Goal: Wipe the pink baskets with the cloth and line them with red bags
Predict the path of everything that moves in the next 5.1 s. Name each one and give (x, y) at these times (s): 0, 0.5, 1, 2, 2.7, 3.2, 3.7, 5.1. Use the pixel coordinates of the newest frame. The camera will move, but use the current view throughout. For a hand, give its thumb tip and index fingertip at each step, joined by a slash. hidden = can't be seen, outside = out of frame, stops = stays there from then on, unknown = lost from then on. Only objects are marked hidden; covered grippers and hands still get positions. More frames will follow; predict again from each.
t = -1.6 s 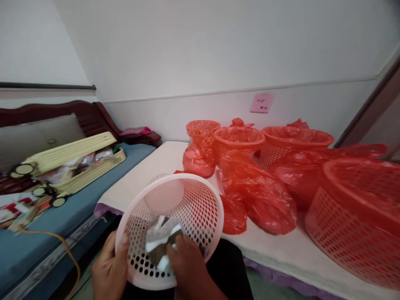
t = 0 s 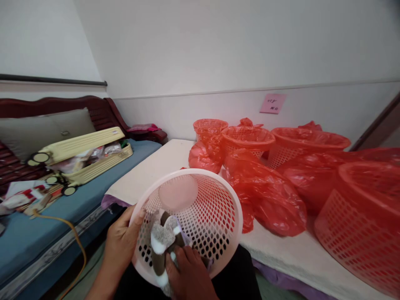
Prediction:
pale pink perforated basket: (186, 223) (193, 219) (198, 226) (194, 214) (196, 219) (202, 223) (199, 221) (187, 219)
brown, white and grey striped cloth: (165, 242) (163, 233) (180, 218) (178, 236) (182, 229) (190, 213) (185, 231) (200, 219)
left hand: (145, 209)/(147, 203) (150, 235)/(152, 229) (155, 239)/(157, 228) (152, 211)/(153, 204) (152, 226)/(154, 221) (161, 229)/(162, 220) (155, 220)/(155, 213) (152, 227)/(150, 237)
right hand: (168, 268)/(166, 255) (159, 265)/(157, 244) (179, 230)/(174, 221) (185, 265)/(180, 251) (192, 246)/(189, 243) (193, 215)/(191, 213) (191, 257)/(189, 253) (206, 226)/(207, 227)

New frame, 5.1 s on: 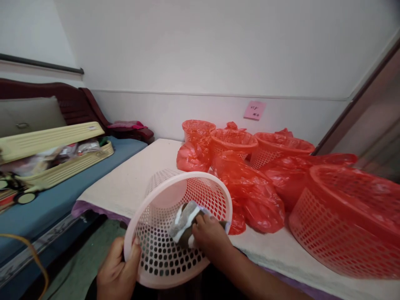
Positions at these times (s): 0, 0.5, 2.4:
brown, white and grey striped cloth: (189, 223) (175, 244) (177, 221)
left hand: (137, 238)/(135, 250) (143, 221)/(140, 232) (145, 250)/(146, 262)
right hand: (195, 230)/(196, 231) (178, 277)/(178, 263) (179, 220)/(176, 217)

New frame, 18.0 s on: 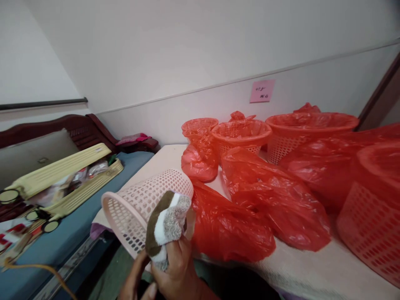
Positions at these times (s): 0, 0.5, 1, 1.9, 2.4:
pale pink perforated basket: (145, 209) (147, 217) (137, 214) (133, 213) (136, 220)
brown, white and grey striped cloth: (168, 223) (165, 219) (155, 231) (138, 251) (177, 203)
left hand: (158, 266)/(152, 246) (151, 264)/(146, 260) (130, 252)/(123, 247) (108, 232)/(109, 223) (106, 229)/(118, 214)

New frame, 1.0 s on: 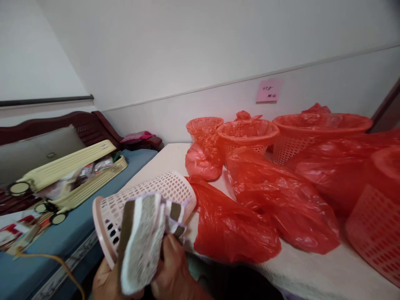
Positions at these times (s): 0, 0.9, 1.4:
brown, white and grey striped cloth: (161, 227) (144, 246) (182, 201)
left hand: (136, 246)/(129, 241) (115, 226)/(116, 218) (114, 223)/(124, 209)

